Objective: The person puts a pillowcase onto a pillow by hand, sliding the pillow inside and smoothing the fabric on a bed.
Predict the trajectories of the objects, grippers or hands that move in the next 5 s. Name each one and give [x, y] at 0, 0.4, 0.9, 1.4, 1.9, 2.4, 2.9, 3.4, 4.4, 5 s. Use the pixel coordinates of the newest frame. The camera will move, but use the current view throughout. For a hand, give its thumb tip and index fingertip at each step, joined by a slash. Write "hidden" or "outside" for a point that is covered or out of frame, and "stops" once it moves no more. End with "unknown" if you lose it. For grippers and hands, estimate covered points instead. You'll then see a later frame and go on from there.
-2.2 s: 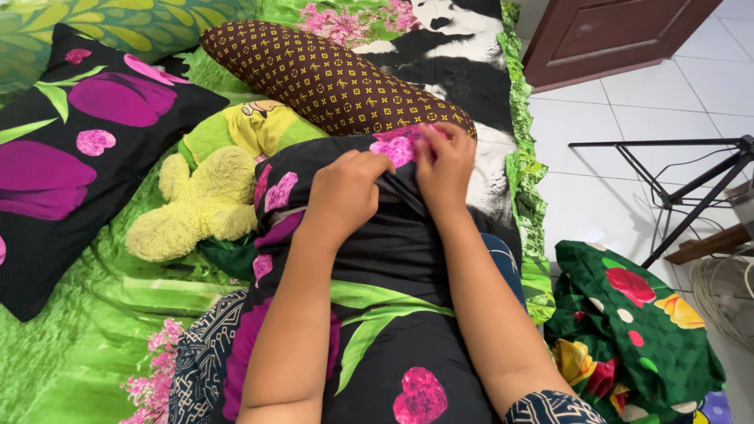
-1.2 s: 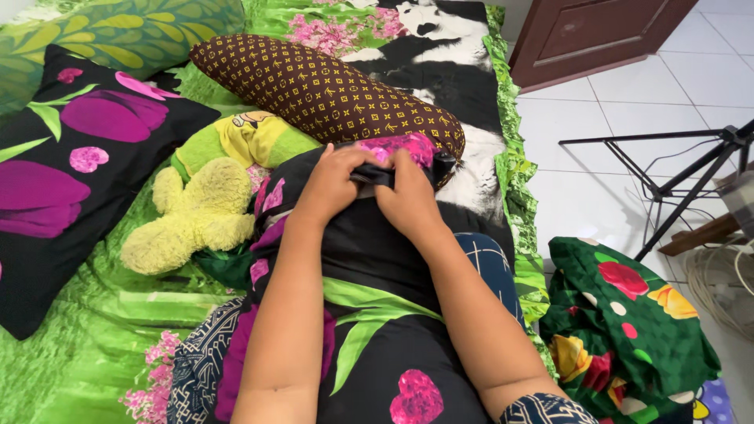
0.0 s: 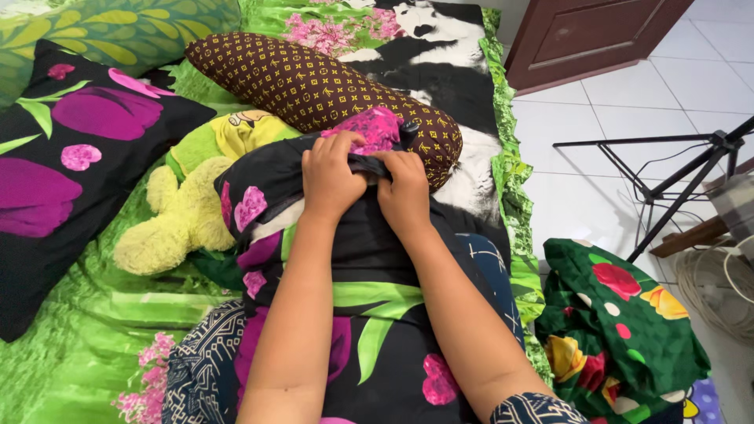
left hand: [355, 167]/[358, 144] [341, 156]/[351, 145] [351, 160]/[354, 151] [355, 172]/[372, 152] [360, 175]/[361, 156] [345, 167]/[356, 144] [341, 163]/[343, 154] [360, 164]/[361, 132] [379, 153]/[392, 128] [372, 134]/[382, 116]
right hand: [387, 177]/[376, 156] [380, 183]/[370, 163] [376, 171]/[382, 162] [381, 156]/[397, 134] [381, 173]/[378, 156] [376, 166]/[395, 151] [374, 178]/[374, 142] [377, 178]/[377, 166] [396, 129]/[422, 103] [396, 151]/[409, 119]

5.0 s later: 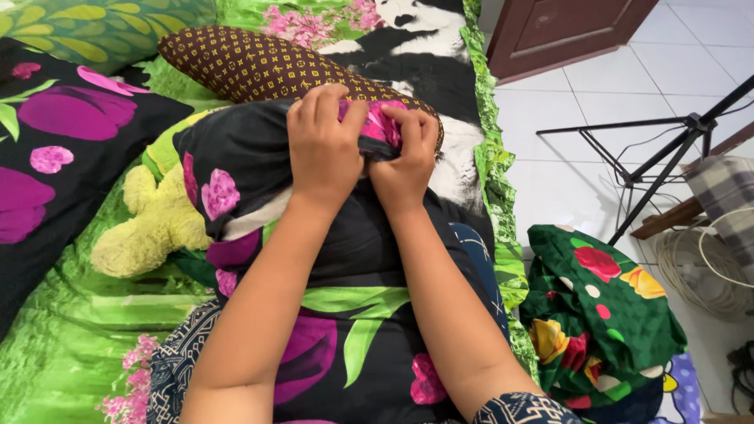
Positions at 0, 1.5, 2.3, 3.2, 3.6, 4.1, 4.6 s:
black floral pillowcase: [348, 271] [357, 272] [355, 272] [351, 289] [352, 268] stops
white pillow: [259, 217] [294, 201] [301, 201] [349, 190] [296, 207] [288, 199] [318, 171]
left hand: [351, 127]/[360, 108] [372, 166]/[367, 159] [388, 172]/[384, 169] [411, 219]/[407, 212] [387, 183]/[382, 179] [359, 170]/[367, 157] [375, 181]/[369, 156]
right hand: [377, 144]/[388, 110] [394, 143]/[395, 138] [411, 143]/[406, 132] [406, 126]/[402, 124] [414, 136]/[429, 126] [398, 155]/[394, 133] [411, 147]/[403, 127]

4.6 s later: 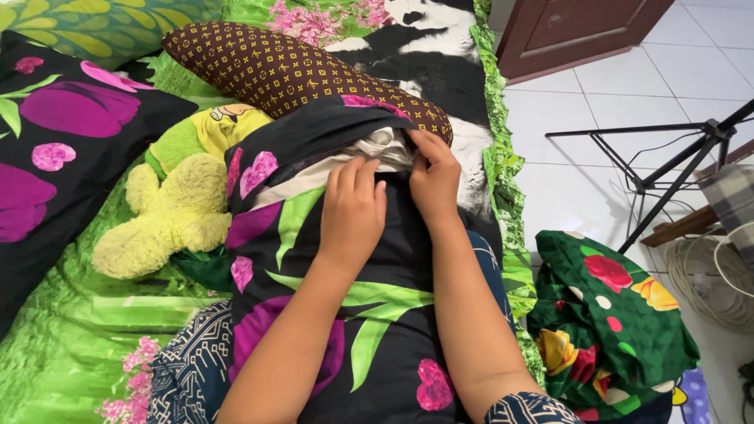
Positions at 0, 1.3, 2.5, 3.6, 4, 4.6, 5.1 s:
white pillow: [324, 174] [318, 185] [322, 191] [286, 189] hidden hidden hidden
left hand: [382, 186]/[377, 161] [397, 201]/[396, 159] [392, 199]/[380, 160] [387, 193]/[378, 185] [330, 173]/[333, 154] [308, 187]/[314, 189] [309, 202]/[308, 200]
right hand: [420, 151]/[412, 131] [419, 154]/[413, 134] [384, 148]/[378, 133] [398, 173]/[376, 142] [356, 193]/[361, 179] [404, 146]/[401, 155] [418, 160]/[428, 161]

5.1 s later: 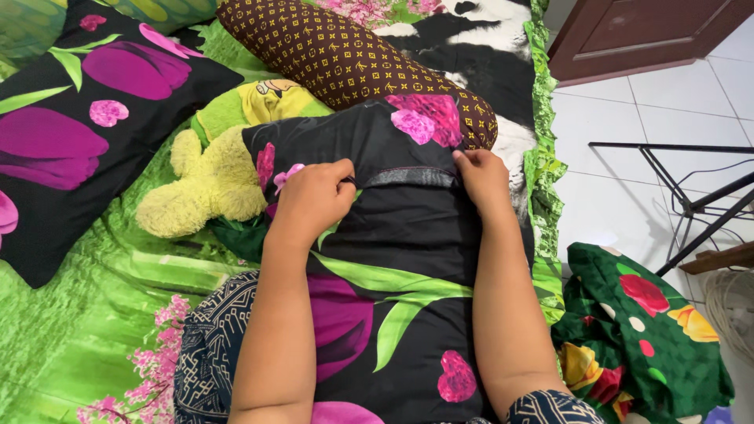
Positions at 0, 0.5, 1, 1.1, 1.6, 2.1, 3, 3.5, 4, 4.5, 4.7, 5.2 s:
left hand: [346, 184]/[345, 182] [370, 175]/[375, 144] [362, 160]/[368, 151] [366, 163]/[372, 154] [348, 175]/[350, 160] [368, 179]/[365, 176] [341, 192]/[339, 176] [298, 182]/[296, 174] [308, 171]/[308, 161] [275, 189]/[287, 177] [289, 193]/[284, 179] [283, 188]/[284, 177]
right hand: [456, 154]/[466, 156] [437, 190]/[456, 151] [417, 183]/[417, 152] [403, 185]/[418, 135] [413, 170]/[414, 165] [406, 169]/[405, 161] [382, 181]/[365, 170] [385, 174]/[374, 163] [415, 164]/[401, 148] [406, 165]/[393, 152] stops

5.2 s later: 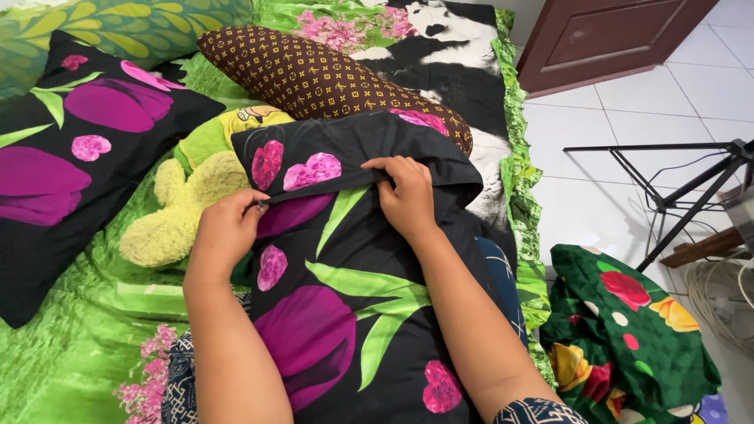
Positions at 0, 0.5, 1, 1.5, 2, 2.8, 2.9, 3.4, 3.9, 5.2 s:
white pillow: hidden [289, 213] [290, 210] [337, 185] [344, 178] hidden hidden hidden hidden [379, 185]
left hand: [265, 208]/[265, 197] [256, 223]/[260, 213] [258, 231]/[252, 227] [280, 202]/[276, 195] [330, 202]/[339, 184] [314, 187]/[317, 184] [314, 188]/[317, 185] [317, 180]/[310, 185] [322, 184]/[314, 188] [331, 196]/[319, 198]
right hand: [380, 178]/[368, 169] [368, 181]/[366, 166] [360, 191]/[366, 178] [363, 185]/[370, 181] [361, 187]/[368, 183] [368, 178]/[372, 173] [368, 185]/[375, 182] [427, 187]/[433, 181] [449, 176]/[451, 175] [467, 181]/[468, 181]

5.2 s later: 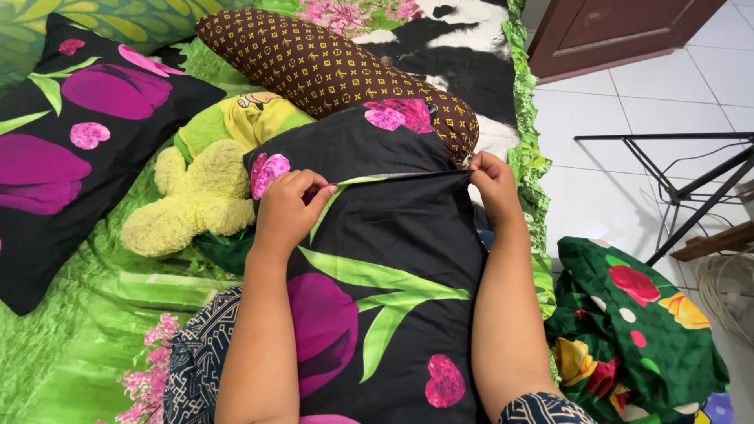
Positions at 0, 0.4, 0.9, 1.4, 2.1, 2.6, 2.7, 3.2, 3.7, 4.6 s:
white pillow: [383, 177] [370, 193] [383, 199] [370, 191] hidden hidden hidden hidden hidden hidden
left hand: [334, 188]/[321, 190] [344, 204]/[329, 201] [358, 237]/[353, 226] [341, 219]/[338, 205] [314, 168]/[308, 173] [301, 171]/[295, 176] [302, 172]/[297, 176] [278, 197]/[273, 196] [286, 198]/[282, 196] [283, 202]/[278, 205]
right hand: [473, 173]/[474, 174] [482, 182]/[475, 191] [476, 215]/[470, 209] [479, 190]/[475, 183] [425, 154]/[427, 155] [363, 162]/[361, 144] [333, 176]/[329, 148] [325, 196]/[325, 166] [326, 196]/[326, 166] [331, 187]/[328, 166]

